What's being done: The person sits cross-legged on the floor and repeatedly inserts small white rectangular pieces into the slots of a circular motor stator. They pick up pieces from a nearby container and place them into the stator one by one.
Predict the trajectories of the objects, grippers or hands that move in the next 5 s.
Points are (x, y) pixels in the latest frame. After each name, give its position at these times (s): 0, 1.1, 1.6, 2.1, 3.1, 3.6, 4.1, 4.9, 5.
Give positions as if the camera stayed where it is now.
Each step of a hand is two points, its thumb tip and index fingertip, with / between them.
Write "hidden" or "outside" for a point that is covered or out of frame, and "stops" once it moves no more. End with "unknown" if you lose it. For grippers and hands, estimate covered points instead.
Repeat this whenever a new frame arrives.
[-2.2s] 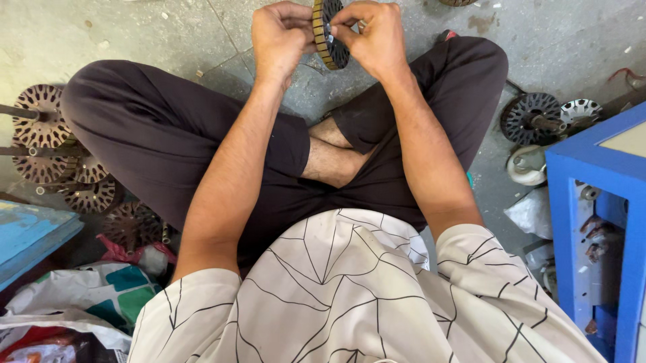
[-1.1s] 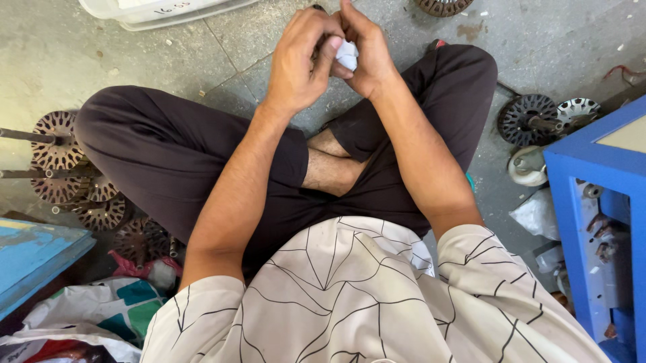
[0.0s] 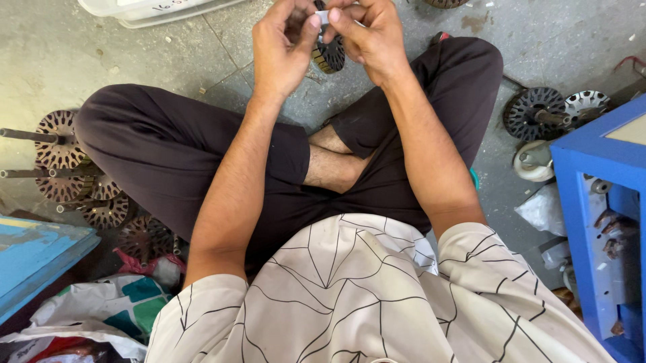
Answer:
small white insulation piece: (322, 17) (329, 12) (322, 26) (327, 32) (328, 30) (324, 34) hidden hidden hidden
small white insulation piece: hidden hidden hidden hidden (364, 70) (364, 70) (364, 70) (344, 31) (338, 20)
left hand: (317, 17)/(315, 16) (316, 35)/(317, 25) (312, 37)/(311, 28) (315, 34)/(316, 27) (310, 35)/(312, 19) (313, 35)/(313, 20) (306, 31)/(309, 20) (340, 31)/(339, 20) (334, 22)/(330, 16)
right hand: (334, 13)/(332, 9) (333, 17)/(336, 7) (328, 25)/(329, 17) (335, 29)/(331, 23) (334, 30)/(336, 24) (329, 33)/(330, 27) (365, 67)/(375, 44) (350, 21)/(347, 20) (350, 15)/(347, 13)

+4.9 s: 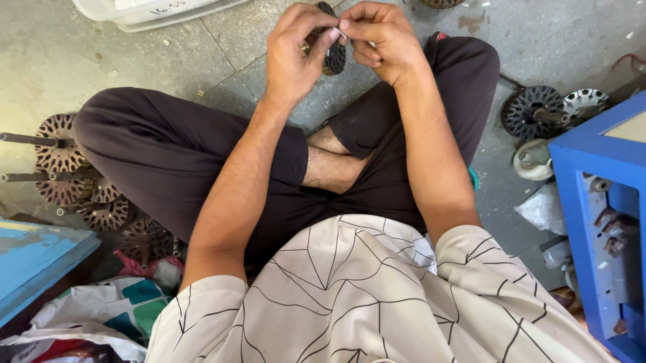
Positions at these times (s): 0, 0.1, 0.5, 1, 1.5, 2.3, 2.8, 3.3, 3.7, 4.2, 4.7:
small white insulation piece: (340, 32) (334, 21) (328, 16) (323, 28) (331, 24) (326, 32) (322, 35) hidden hidden hidden hidden
left hand: (336, 32)/(335, 21) (330, 23)/(326, 17) (322, 19)/(320, 11) (315, 30)/(311, 30) (318, 18)/(316, 22) (308, 22)/(305, 20) (308, 38)/(308, 23) (342, 41)/(342, 23) (309, 9)/(313, 8) (318, 18)/(315, 13) (314, 31)/(310, 32)
right hand: (347, 23)/(343, 21) (346, 16)/(342, 15) (336, 17)/(339, 12) (330, 27)/(331, 19) (335, 26)/(338, 15) (325, 37)/(329, 15) (327, 37)/(327, 31) outside/(336, 14) (330, 15)/(336, 16) (331, 14)/(335, 5) (325, 28)/(325, 19)

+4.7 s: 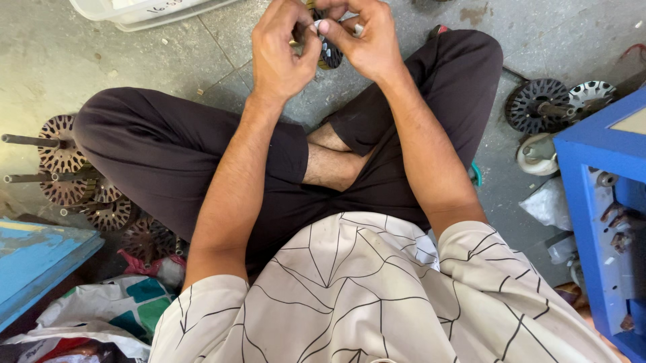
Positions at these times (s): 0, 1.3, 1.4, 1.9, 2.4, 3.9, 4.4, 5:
round slotted motor stator with shaft: (325, 37) (320, 33) (321, 32) (322, 32) (322, 32) (323, 23) stops
left hand: (312, 27)/(308, 28) (304, 23)/(304, 15) (304, 24)/(303, 16) (306, 31)/(305, 16) (304, 35)/(303, 16) outside (297, 3)/outside (317, 13)/(315, 8)
right hand: (323, 23)/(323, 14) (322, 28)/(324, 16) (326, 35)/(328, 8) (323, 31)/(325, 24) (326, 29)/(327, 24) outside/(329, 5) (316, 23)/(324, 16) (328, 6)/(330, 6)

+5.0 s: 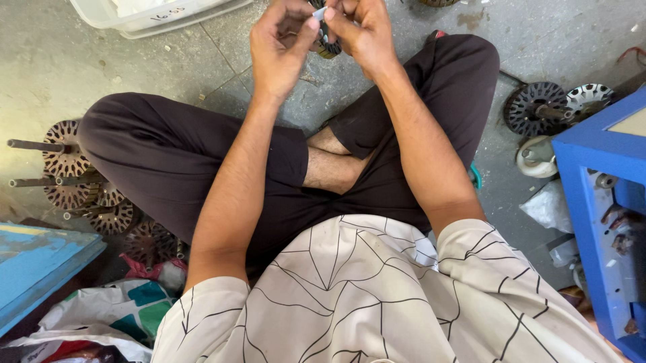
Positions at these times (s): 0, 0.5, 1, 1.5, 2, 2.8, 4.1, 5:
round slotted motor stator with shaft: (325, 28) (321, 27) (317, 26) (320, 40) (314, 31) (322, 38) stops
small white insulation piece: (319, 14) (315, 25) (324, 11) (322, 20) (322, 25) (320, 34) hidden hidden
small white insulation piece: hidden hidden hidden hidden hidden hidden (318, 15) (330, 21)
left hand: (316, 19)/(314, 15) (309, 27)/(308, 30) (317, 29)/outside (311, 35)/(310, 21) (310, 39)/(305, 27) (307, 40)/(304, 19) (313, 17)/(311, 17) (321, 28)/(314, 28)
right hand: (326, 12)/(328, 13) (317, 23)/(324, 23) (329, 15)/(337, 4) (326, 22)/(329, 12) (328, 28)/(326, 21) (320, 25)/(322, 24) (327, 15)/(331, 11) (335, 24)/(334, 11)

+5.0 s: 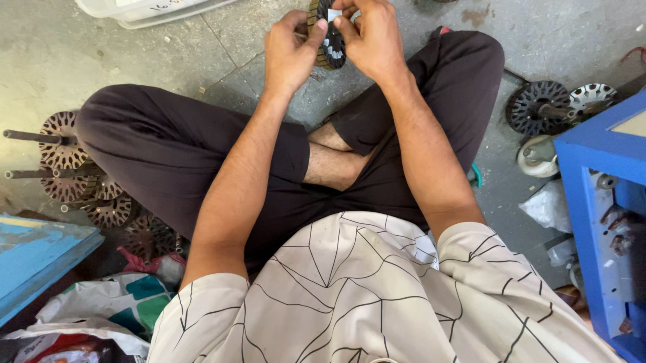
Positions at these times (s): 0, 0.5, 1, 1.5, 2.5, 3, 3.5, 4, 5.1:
small white insulation piece: (334, 14) (331, 18) (329, 21) (326, 25) hidden hidden hidden hidden hidden
small white insulation piece: hidden hidden hidden hidden hidden hidden hidden (318, 3) (317, 20)
left hand: (324, 21)/(317, 21) (308, 24)/(315, 19) (307, 27)/(310, 14) (301, 26)/(308, 14) (438, 272)/(431, 296) (337, 41)/(337, 23) (337, 36)/(330, 30) (314, 11)/(308, 9) (309, 25)/(308, 26)
right hand: (338, 18)/(338, 4) (331, 24)/(328, 18) (334, 29)/(330, 24) (332, 25)/(334, 15) (325, 27)/(327, 20) outside/(325, 1) outside/(314, 6) (330, 4)/(329, 1) (321, 23)/(319, 7)

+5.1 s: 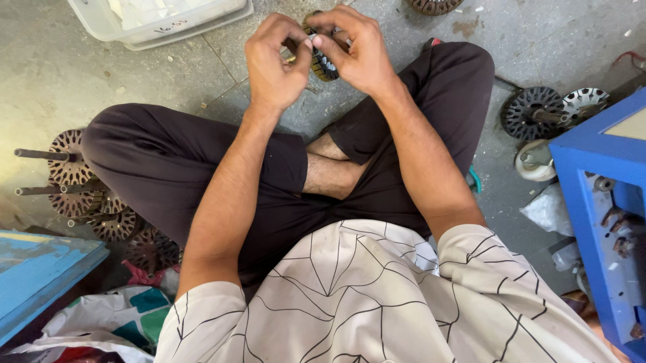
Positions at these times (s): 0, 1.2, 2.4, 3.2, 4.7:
left hand: (304, 42)/(303, 42) (307, 39)/(310, 41) (305, 51)/(303, 35) (337, 56)/(331, 53) (293, 25)/(288, 18)
right hand: (315, 39)/(313, 25) (326, 37)/(326, 34) (321, 44)/(322, 38) (340, 4)/(310, 15) (313, 37)/(317, 28)

